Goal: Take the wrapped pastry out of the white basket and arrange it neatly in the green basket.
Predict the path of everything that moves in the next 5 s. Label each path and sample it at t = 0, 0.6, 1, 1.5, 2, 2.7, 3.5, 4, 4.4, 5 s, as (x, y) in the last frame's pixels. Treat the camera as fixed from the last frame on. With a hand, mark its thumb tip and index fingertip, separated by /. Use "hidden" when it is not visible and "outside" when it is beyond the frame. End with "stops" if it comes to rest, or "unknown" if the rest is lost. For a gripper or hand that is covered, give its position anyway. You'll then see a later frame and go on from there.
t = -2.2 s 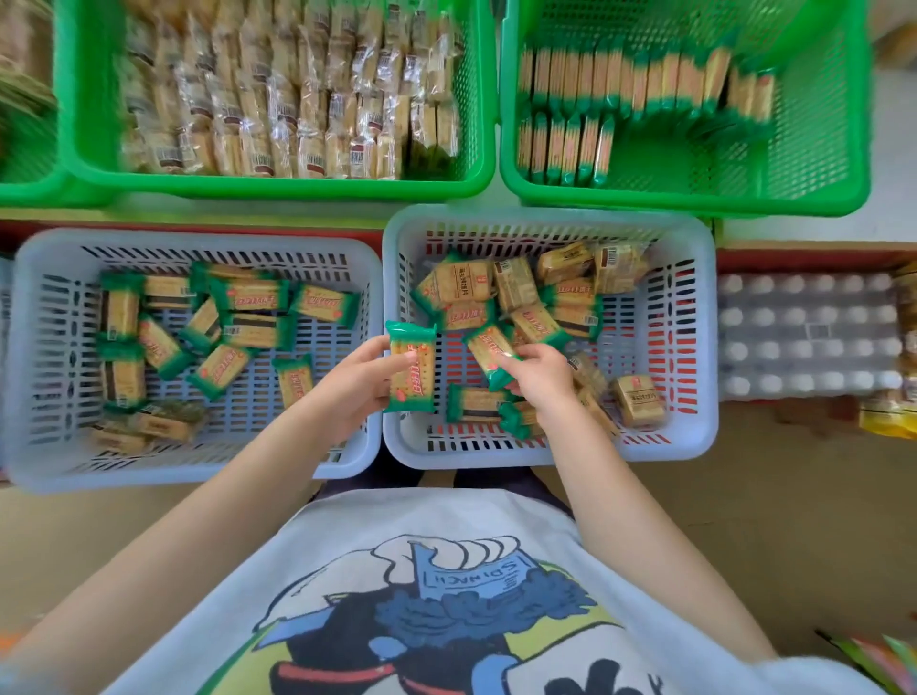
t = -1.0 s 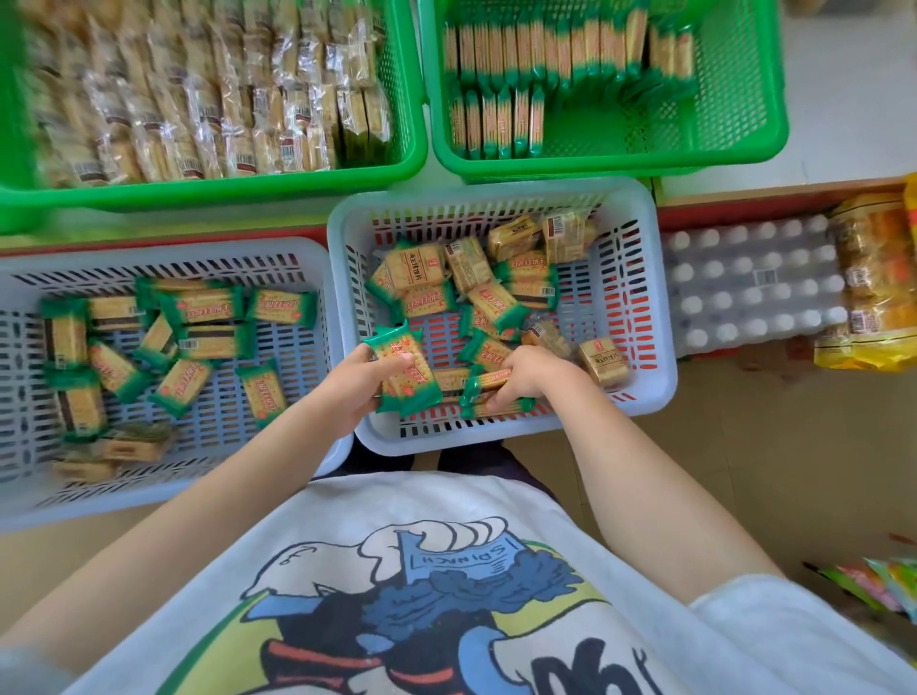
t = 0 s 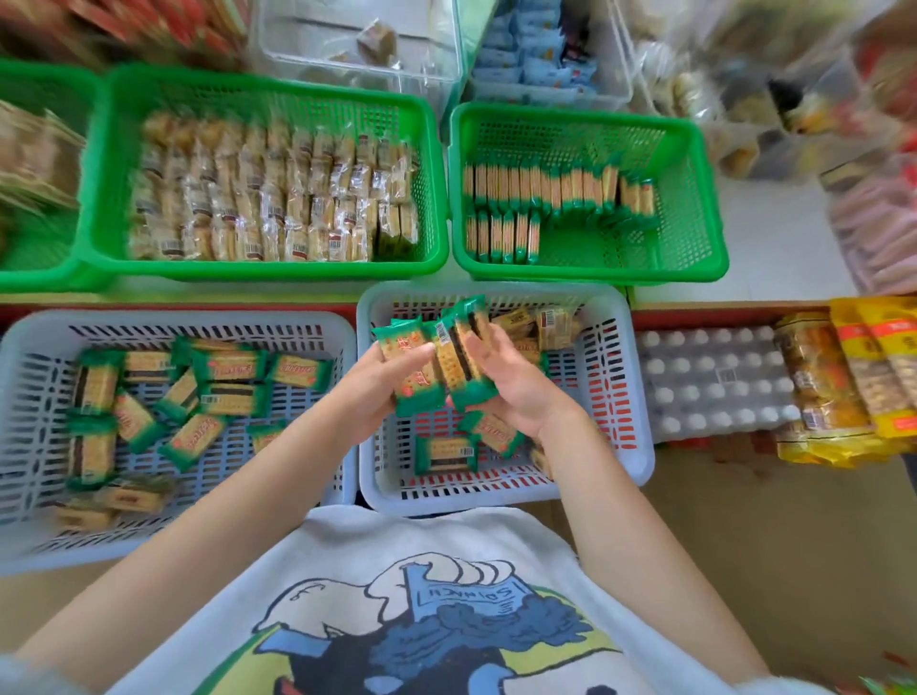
green-edged cracker packet: (410, 367) (383, 329) (442, 296) (602, 203) (546, 245) (554, 241) stops
bunch of green-edged cracker packets: (464, 351) (444, 311) (463, 290) (608, 199) (562, 238) (570, 240) stops
clear-wrapped pastry: (589, 439) (589, 439) (589, 439) (589, 439) (589, 439) (589, 439) (544, 407) (492, 423) (525, 413) (487, 430)
clear-wrapped pastry: (540, 417) (540, 417) (540, 417) (540, 417) (540, 417) (540, 417) (539, 413) (538, 411) (525, 384) (488, 400)
left hand: (442, 351)/(440, 345) (380, 273)/(391, 296) (467, 251)/(466, 270) (527, 250)/(513, 247) (517, 273)/(491, 273) (516, 324)/(510, 326) (570, 398)/(563, 401) (515, 414)/(500, 407) (560, 381)/(537, 394) (522, 404)/(503, 406)
right hand: (458, 336)/(461, 325) (442, 291)/(439, 289) (460, 265)/(460, 248) (607, 199)/(636, 185) (543, 232)/(586, 210) (575, 338)/(570, 345) (572, 390)/(571, 397) (529, 426)/(542, 420) (561, 392)/(562, 395) (543, 448)/(561, 426)

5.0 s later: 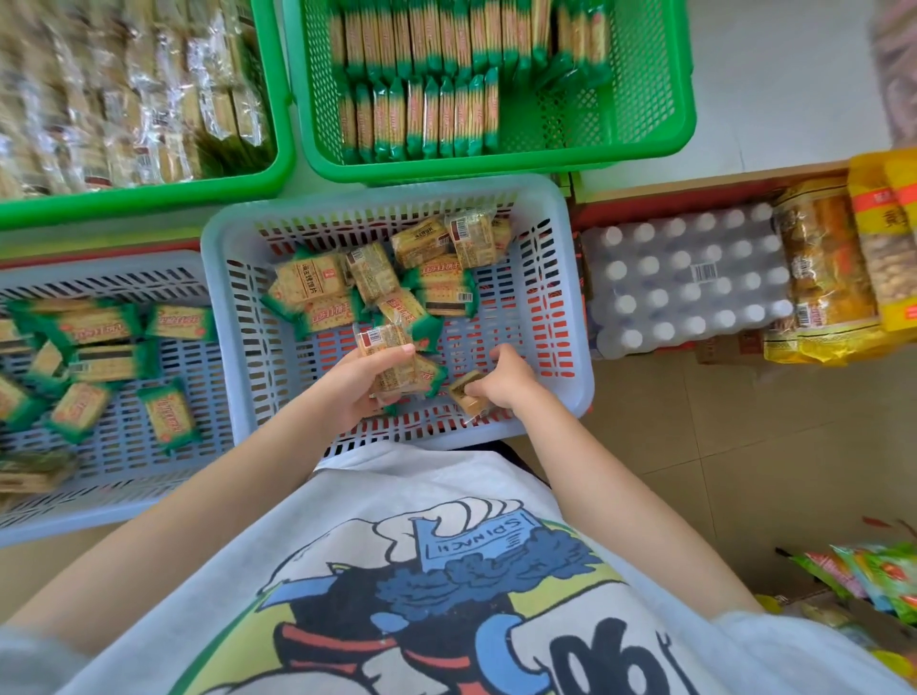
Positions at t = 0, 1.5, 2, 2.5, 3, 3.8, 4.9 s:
clear-wrapped pastry: (393, 375) (446, 242) (303, 252) (173, 196) (144, 208) (168, 233) (173, 229)
clear-wrapped pastry: (381, 344) (458, 222) (273, 229) (113, 157) (100, 172) (230, 153) (236, 151)
clear-wrapped pastry: (470, 391) (471, 213) (283, 211) (147, 150) (161, 168) (245, 120) (252, 104)
left hand: (419, 346)/(412, 345) (425, 177)/(432, 186) (248, 192)/(263, 163) (35, 106)/(135, 138) (24, 147)/(84, 136) (97, 188)/(106, 187) (77, 178)/(98, 189)
right hand: (467, 387)/(494, 357) (443, 238)/(463, 195) (246, 175)/(284, 178) (113, 107)/(111, 132) (112, 142)/(111, 125) (190, 121)/(230, 124) (196, 134)/(224, 160)

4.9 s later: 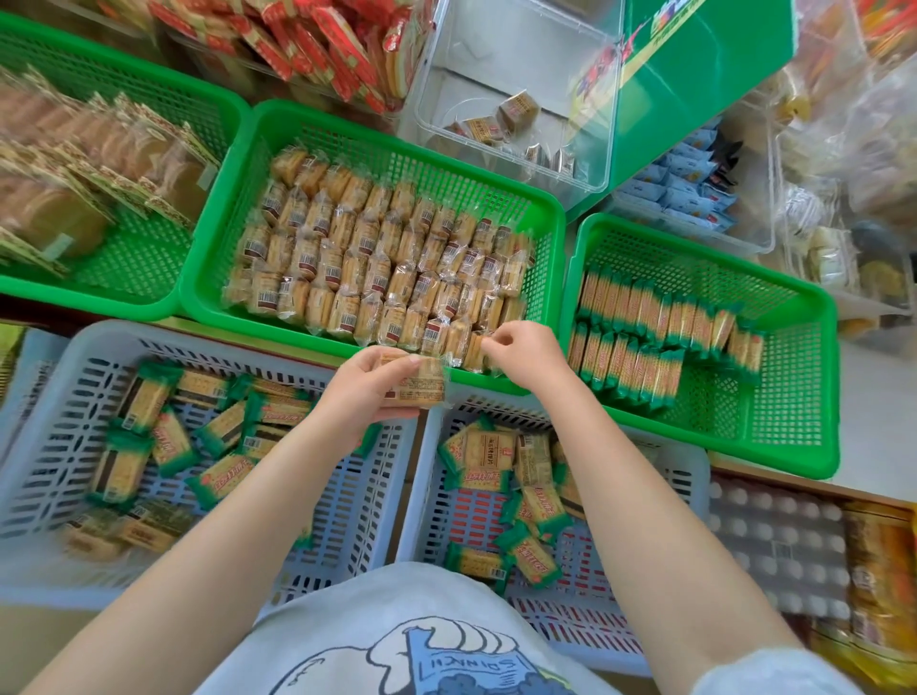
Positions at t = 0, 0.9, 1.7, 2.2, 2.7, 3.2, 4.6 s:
clear-wrapped pastry: (415, 381) (512, 230) stops
clear-wrapped pastry: (487, 449) (487, 449) (483, 441) (497, 495) (475, 498) (522, 514) (492, 489)
clear-wrapped pastry: (533, 459) (533, 459) (533, 459) (533, 459) (539, 458) (517, 488) (484, 463)
clear-wrapped pastry: (628, 465) (628, 465) (628, 465) (628, 465) (628, 465) (632, 464) (568, 459)
clear-wrapped pastry: hidden hidden (582, 449) (582, 449) (582, 449) (582, 449) (573, 485)
left hand: (418, 357)/(414, 359) (442, 352)/(426, 348) (431, 471)/(404, 461) (505, 493)/(486, 475) (489, 496)/(475, 479) (552, 497)/(535, 491) (513, 478)/(500, 463)
right hand: (485, 337)/(494, 359) (527, 337)/(513, 342) (485, 441)/(495, 456) (553, 473)/(546, 478) (528, 472)/(540, 466) (622, 475)/(641, 475) (583, 458)/(577, 454)

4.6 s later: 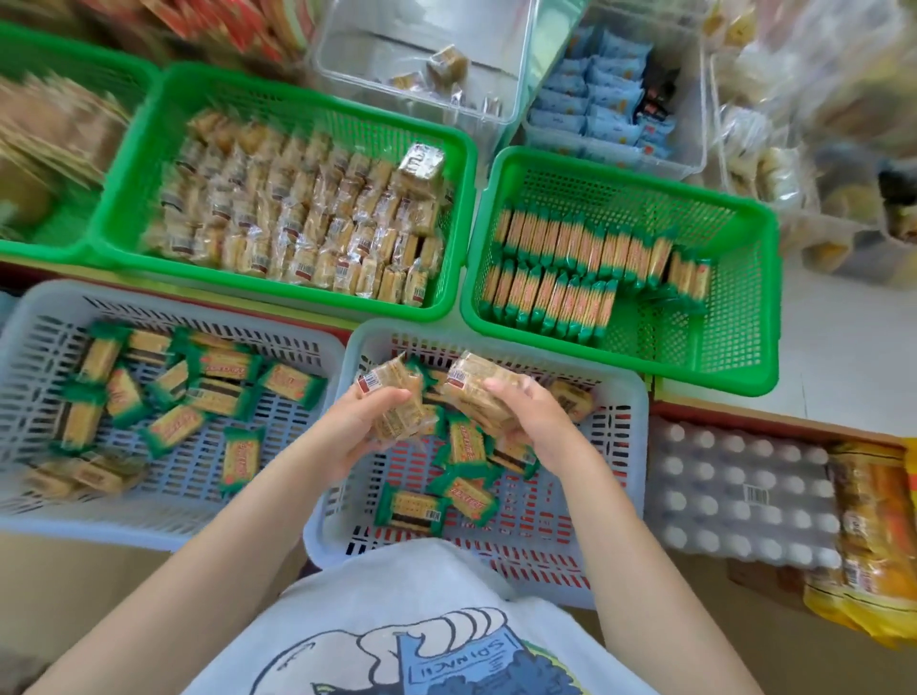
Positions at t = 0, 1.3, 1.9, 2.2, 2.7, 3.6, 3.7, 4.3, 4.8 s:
clear-wrapped pastry: (403, 416) (384, 228) (354, 215) (346, 222) stops
clear-wrapped pastry: (388, 387) (353, 207) (320, 213) (282, 207) (289, 201) stops
clear-wrapped pastry: (476, 381) (414, 227) (402, 224) (403, 220) (342, 167) stops
clear-wrapped pastry: (484, 408) (433, 239) (421, 239) (427, 241) (436, 245) stops
clear-wrapped pastry: (570, 400) (570, 400) hidden hidden hidden (570, 400) (559, 404) (520, 400) (378, 278)
left hand: (410, 396)/(407, 388) (367, 226)/(345, 224) (292, 203)/(292, 215) (258, 205)/(256, 214) (255, 215)/(250, 214) (461, 417)/(462, 422) (462, 422)/(462, 428) (492, 401)/(483, 398) (375, 285)/(364, 283)
right hand: (482, 374)/(494, 381) (405, 250)/(417, 250) (399, 247)/(415, 227) (414, 232)/(412, 234) (349, 184)/(344, 189) (559, 408)/(595, 397) (557, 406)/(579, 397) (524, 406)/(531, 392) (376, 284)/(382, 275)

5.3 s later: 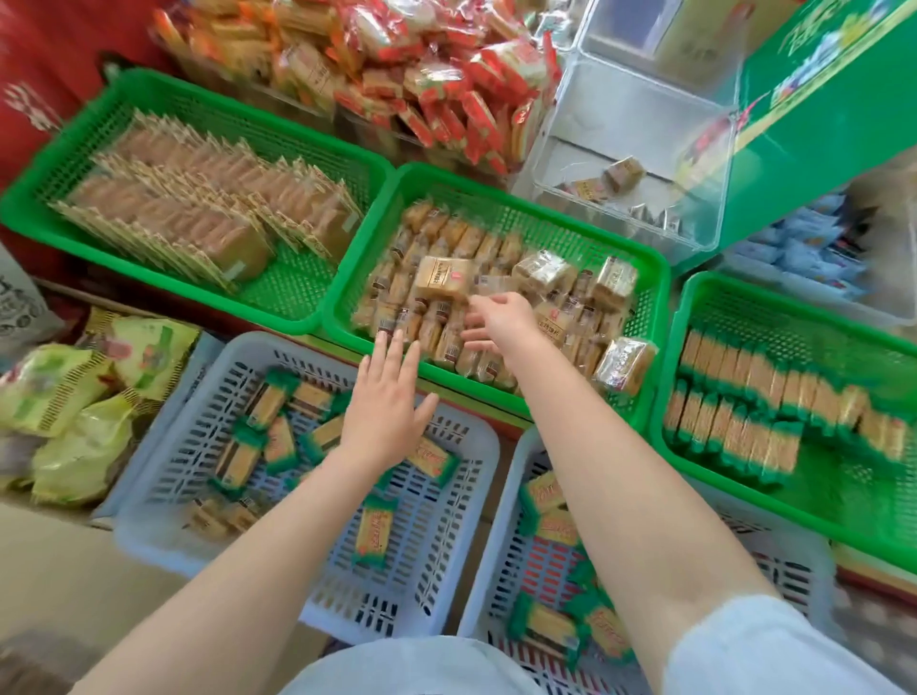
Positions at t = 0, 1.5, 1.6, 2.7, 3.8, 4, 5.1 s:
green-edged cracker packet: (559, 527) (575, 510) (556, 497) (612, 506) outside (890, 474) (856, 499)
green-edged cracker packet: (545, 492) (545, 492) (547, 493) (582, 506) outside (855, 472) (817, 477)
green-edged cracker packet: hidden hidden hidden (593, 503) outside (863, 469) (831, 485)
left hand: (436, 386)/(411, 335) (513, 522)/(508, 471) (511, 520)/(509, 470) (535, 521)/(512, 475) (777, 520)/(763, 464) (767, 512)/(743, 464) (625, 588)/(578, 525)
right hand: (473, 298)/(483, 299) (593, 530)/(595, 485) (582, 516)/(569, 473) (584, 533)/(593, 517) outside (874, 467)/(915, 475) (655, 576)/(668, 536)

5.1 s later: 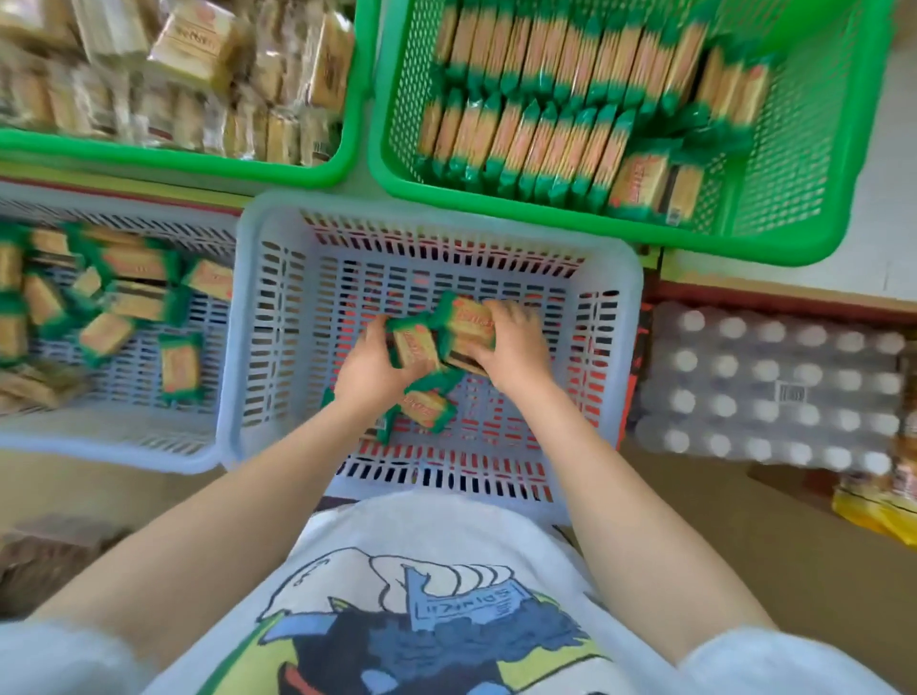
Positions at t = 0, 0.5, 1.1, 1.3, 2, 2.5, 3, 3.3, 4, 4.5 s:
green-edged cracker packet: (638, 182) (638, 182) (638, 182) (638, 182) (638, 182) (638, 182) (638, 182) (638, 182) (644, 162) (624, 165)
green-edged cracker packet: (415, 347) (410, 346) (378, 346) (380, 322) (514, 280) (725, 166) (695, 151) (696, 137) (688, 184) (665, 171)
pair of green-edged cracker packets: (468, 330) (472, 359) (432, 338) (415, 317) (540, 271) (745, 153) (712, 140) (712, 126) (714, 168) (700, 161)
left hand: (430, 361)/(381, 311) (416, 353)/(373, 315) (383, 357)/(381, 340) (381, 286)/(410, 300) (543, 189)/(556, 265) (635, 198)/(597, 186) (632, 197)/(594, 187) (659, 195)/(641, 169) (673, 196)/(645, 176) (669, 190)/(624, 146)
right hand: (468, 343)/(490, 301) (467, 365)/(488, 337) (425, 332)/(433, 333) (416, 310)/(417, 302) (527, 258)/(519, 253) (771, 87)/(737, 156) (724, 99)/(701, 144) (728, 80)/(690, 126) (696, 163)/(759, 156) (669, 164)/(737, 139)

